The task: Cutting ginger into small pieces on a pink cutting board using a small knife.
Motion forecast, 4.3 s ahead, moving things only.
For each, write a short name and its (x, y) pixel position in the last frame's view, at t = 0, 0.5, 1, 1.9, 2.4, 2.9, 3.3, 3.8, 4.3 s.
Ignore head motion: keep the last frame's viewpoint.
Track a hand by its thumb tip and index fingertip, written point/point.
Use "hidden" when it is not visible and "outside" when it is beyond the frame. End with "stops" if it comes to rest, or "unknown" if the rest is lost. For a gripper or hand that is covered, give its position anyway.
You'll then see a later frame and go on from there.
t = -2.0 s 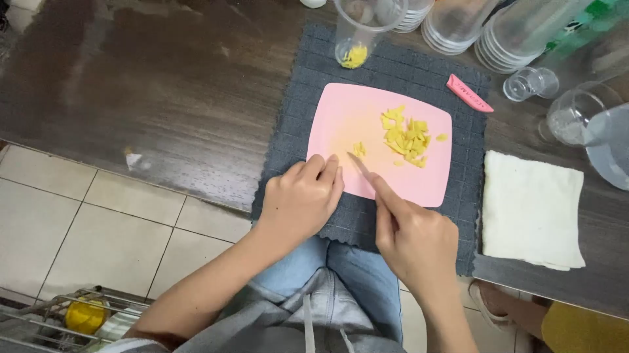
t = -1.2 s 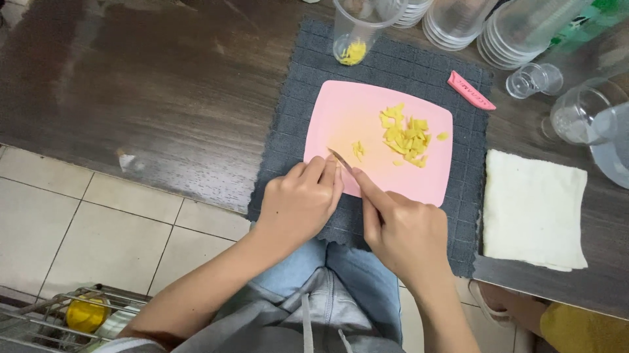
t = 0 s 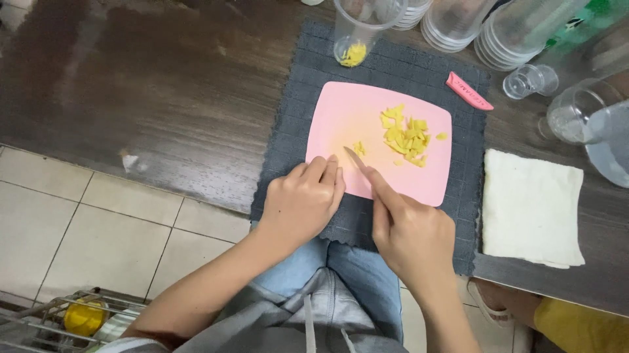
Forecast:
left hand: (338, 168)/(332, 161) (338, 167)/(330, 166) (333, 160)/(327, 180) (339, 168)/(331, 163) (334, 167)/(330, 164) (339, 170)/(333, 169) (340, 171)/(334, 163) stops

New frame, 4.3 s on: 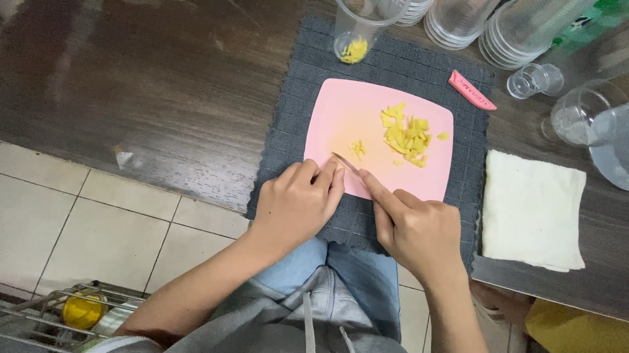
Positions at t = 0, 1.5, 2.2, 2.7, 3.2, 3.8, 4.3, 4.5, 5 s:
small knife with pink handle: (360, 175) (375, 187) (368, 195) (429, 73) (413, 36) (390, 168) (383, 183) (388, 189) (389, 193)
small bunch of minced ginger: (358, 149) (349, 154) (335, 162) (398, 8) hidden hidden hidden hidden hidden
left hand: (339, 170)/(333, 161) (329, 158)/(324, 157) (314, 146)/(326, 138) (314, 143)/(322, 131) (316, 148)/(323, 132) (314, 154)/(320, 132) (328, 172)/(331, 145) (327, 174)/(334, 146) (340, 162)/(328, 139)
right hand: (382, 199)/(364, 174) (376, 194)/(376, 179) (370, 203)/(371, 187) (434, 78)/(440, 54) (417, 42)/(417, 46) (386, 179)/(392, 162) (389, 191)/(386, 175) (394, 196)/(390, 182) (394, 203)/(388, 188)

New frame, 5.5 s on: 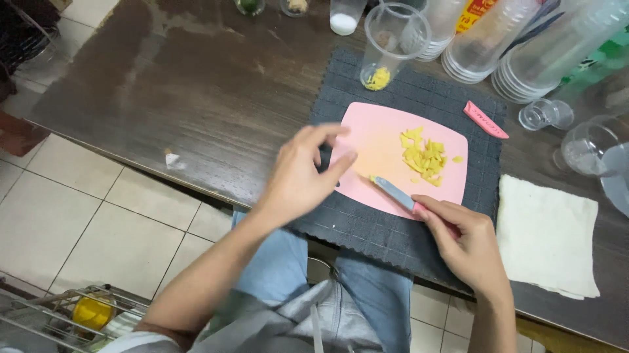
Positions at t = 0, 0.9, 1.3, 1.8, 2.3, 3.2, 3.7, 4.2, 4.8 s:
small knife with pink handle: (414, 207) (433, 79) (467, 80) (475, 109) (481, 171) (471, 174) (394, 179) (387, 183) (395, 196)
clear plastic cup with minced ginger: (389, 46) (399, 44) (398, 43) (399, 53) (397, 62) stops
thin ginger slice: hidden hidden hidden hidden hidden (371, 146) (364, 161) (362, 164) (368, 167)
left hand: (350, 156)/(349, 132) (408, 72)/(395, 23) (410, 72)/(393, 23) (419, 88)/(400, 11) (444, 122)/(433, 123) (375, 146)/(377, 156) (350, 157)/(355, 162) (353, 160)/(357, 164) (345, 163)/(352, 171)
right hand: (422, 214)/(414, 200) (446, 98)/(434, 77) (478, 100)/(468, 79) (484, 127)/(483, 111) (483, 182)/(485, 168) (474, 186)/(473, 170) (405, 202)/(396, 174) (403, 213)/(389, 180) (415, 229)/(396, 192)

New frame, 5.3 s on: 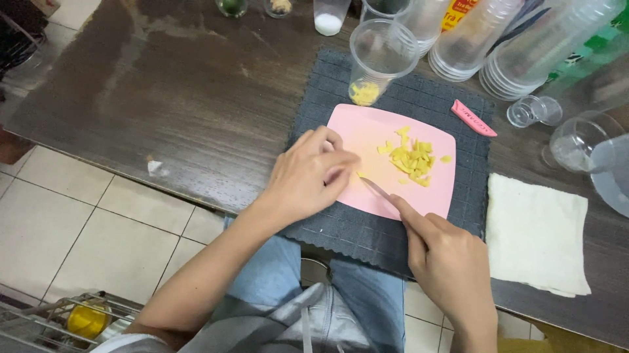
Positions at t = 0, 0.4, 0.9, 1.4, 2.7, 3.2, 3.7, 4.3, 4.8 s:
small knife with pink handle: (393, 200) (403, 200) (386, 194) (377, 196) (386, 199) (387, 201) (377, 196) (371, 197) (380, 199)
left hand: (348, 169)/(357, 165) (363, 189)/(348, 186) (362, 185)/(351, 186) (357, 179)/(348, 183) (357, 179)/(350, 180) (349, 175)/(356, 171) (357, 180)/(347, 182) stops
right hand: (414, 228)/(393, 197) (419, 225)/(403, 195) (400, 222)/(388, 190) (389, 231)/(380, 196) (396, 235)/(390, 199) (398, 238)/(390, 200) (388, 236)/(381, 196) (379, 240)/(376, 198) (388, 238)/(383, 199)

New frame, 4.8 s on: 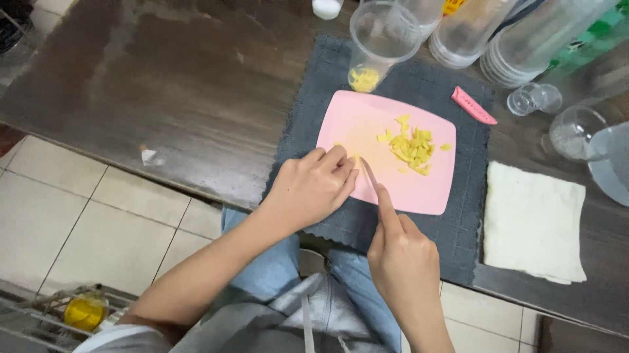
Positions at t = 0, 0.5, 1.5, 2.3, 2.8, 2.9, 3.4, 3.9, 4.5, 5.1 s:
small knife with pink handle: (377, 187) (375, 184) (378, 195) (367, 180) (372, 189) (373, 188) (372, 185) (385, 191) (382, 196) (381, 199)
left hand: (355, 167)/(343, 169) (354, 168)/(344, 168) (356, 168)/(342, 171) (352, 167)/(344, 165) (353, 167)/(341, 171) (353, 168)/(341, 169) (354, 170)/(343, 169) (354, 172)/(341, 171) (343, 166)/(344, 159) (340, 155)/(345, 156)
right hand: (386, 227)/(381, 188) (385, 223)/(378, 184) (388, 229)/(382, 194) (379, 221)/(370, 180) (381, 229)/(375, 189) (383, 227)/(375, 187) (381, 218)/(374, 184) (394, 226)/(389, 191) (383, 203)/(385, 191) (386, 206)/(384, 192)

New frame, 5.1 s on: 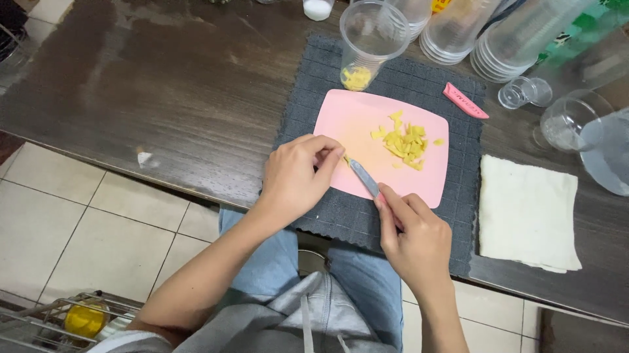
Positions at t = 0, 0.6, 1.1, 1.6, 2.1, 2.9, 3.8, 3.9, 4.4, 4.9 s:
small knife with pink handle: (377, 195) (377, 196) (380, 197) (380, 197) (380, 198) (434, 60) (378, 177) (377, 178) (362, 176) (372, 180)
small ginger piece: (334, 143) (334, 143) (334, 143) (334, 143) (334, 143) (334, 143) (341, 152) (340, 151) (342, 154) (346, 152)
left hand: (335, 152)/(340, 153) (338, 158)/(336, 153) (335, 149)/(336, 150) (335, 162)/(335, 148) (341, 159)/(337, 148) (335, 148)/(332, 136) (331, 155)/(335, 156) (332, 156)/(336, 150) (336, 153)/(336, 157) (338, 155)/(336, 149)
right hand: (382, 201)/(380, 188) (381, 204)/(378, 189) (383, 204)/(379, 189) (384, 207)/(380, 192) (384, 207)/(380, 192) (438, 72)/(437, 52) (387, 197)/(378, 173) (386, 200)/(378, 176) (373, 208)/(365, 174) (381, 212)/(375, 178)

